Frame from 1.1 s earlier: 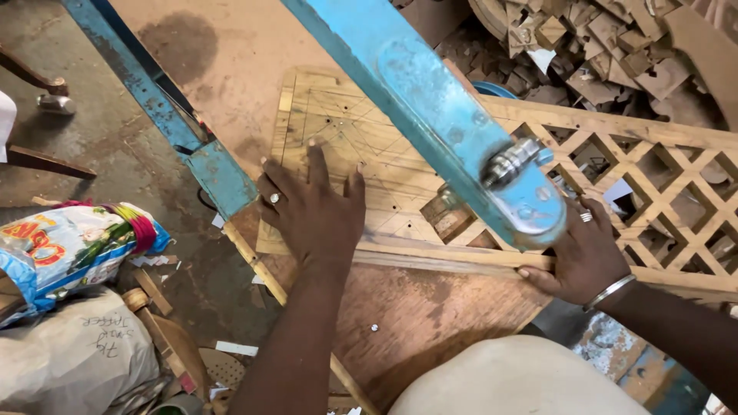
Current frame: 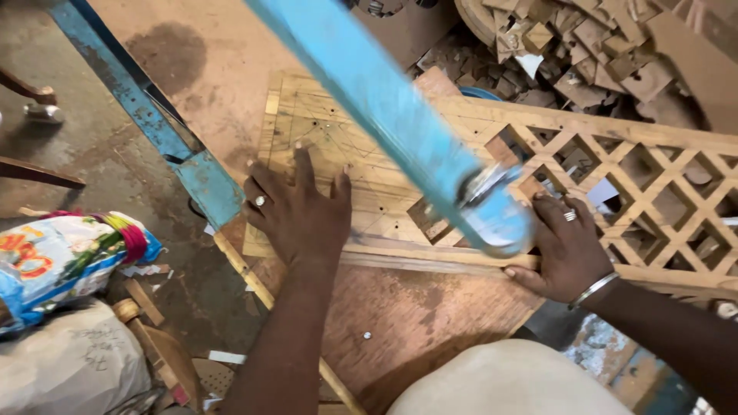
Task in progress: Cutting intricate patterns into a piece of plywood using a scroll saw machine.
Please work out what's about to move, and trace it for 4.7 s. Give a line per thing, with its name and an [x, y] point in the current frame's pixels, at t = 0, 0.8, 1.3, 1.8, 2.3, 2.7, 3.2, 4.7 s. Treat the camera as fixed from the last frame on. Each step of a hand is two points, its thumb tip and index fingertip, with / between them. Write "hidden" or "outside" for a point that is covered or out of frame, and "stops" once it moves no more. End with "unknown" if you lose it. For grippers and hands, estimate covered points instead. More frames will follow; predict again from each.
right hand: [510, 270]/[516, 219] [510, 267]/[517, 216] [509, 273]/[524, 210] [512, 270]/[525, 202] [505, 266]/[518, 202] [505, 265]/[523, 200] stops

